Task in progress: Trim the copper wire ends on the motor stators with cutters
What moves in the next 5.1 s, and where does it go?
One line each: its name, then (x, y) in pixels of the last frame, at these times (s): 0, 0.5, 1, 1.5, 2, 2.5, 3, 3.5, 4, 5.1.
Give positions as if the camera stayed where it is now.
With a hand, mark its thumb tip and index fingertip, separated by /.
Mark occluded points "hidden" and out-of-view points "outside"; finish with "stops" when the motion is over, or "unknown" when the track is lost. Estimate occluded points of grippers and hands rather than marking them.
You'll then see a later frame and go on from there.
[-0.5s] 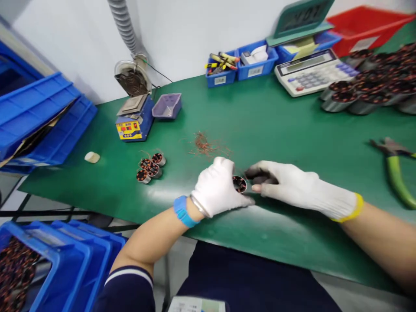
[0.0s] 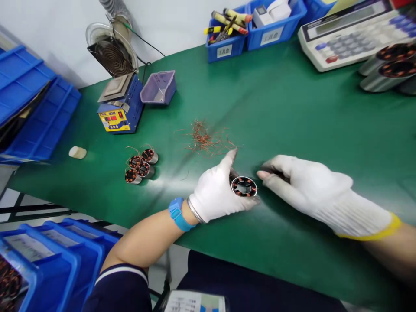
steel motor stator with copper windings: (244, 187) (246, 191) (247, 191) (247, 191) (244, 193) (245, 195) (240, 191) (236, 189) (236, 190) (244, 199)
left hand: (263, 201)/(236, 149) (258, 198)/(245, 157) (255, 201)/(245, 187) (259, 199)/(241, 188) (257, 220)/(244, 170) (249, 209)/(250, 181) (245, 203)/(237, 185) (251, 200)/(236, 182) (248, 196)/(245, 184) (247, 201)/(250, 198)
right hand: (260, 174)/(262, 174) (272, 203)/(278, 210) (262, 183)/(277, 199) (260, 189)/(259, 191) (274, 208)/(271, 191) (269, 196)/(273, 187) unknown

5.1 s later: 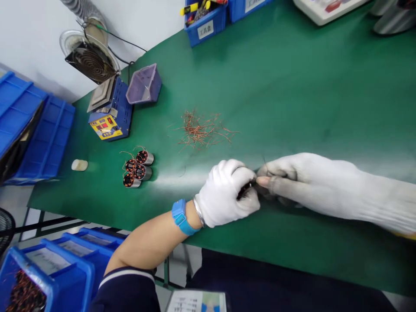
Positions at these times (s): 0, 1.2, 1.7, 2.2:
steel motor stator with copper windings: (246, 188) (248, 177) (248, 197) (247, 198)
left hand: (249, 189)/(252, 186) (255, 201)/(252, 168) (247, 181)/(247, 197) (266, 190)/(249, 197)
right hand: (253, 178)/(275, 193) (265, 192)/(274, 204) (271, 199)/(287, 213) (264, 193)/(284, 210)

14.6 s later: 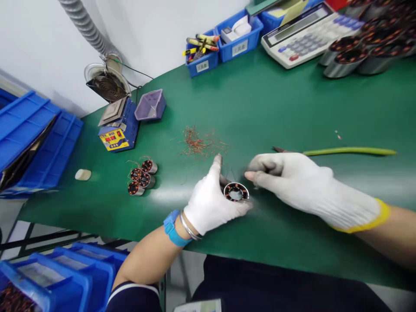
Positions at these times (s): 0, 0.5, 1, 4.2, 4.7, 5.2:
steel motor stator with copper windings: (236, 193) (237, 197) (238, 201) (221, 190) stops
green-handled wire cutters: (315, 153) (315, 153) hidden (247, 162) (266, 165) (287, 168)
left hand: (253, 203)/(216, 155) (242, 184)/(225, 152) (251, 190)/(245, 156) (221, 179)/(218, 150) (224, 179)/(220, 149) (195, 160)/(183, 140)

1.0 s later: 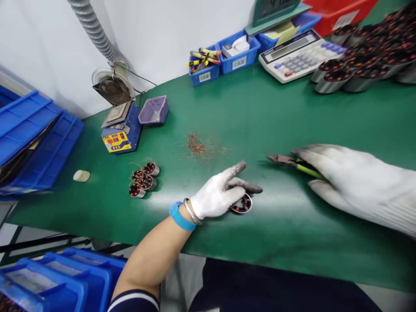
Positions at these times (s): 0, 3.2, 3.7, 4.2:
steel motor stator with copper windings: (240, 204) (224, 193) stops
green-handled wire cutters: hidden (247, 167) (266, 170) (285, 173)
left hand: (253, 193)/(245, 161) (223, 182)/(219, 155) (227, 182)/(222, 154) (199, 163)/(187, 144)

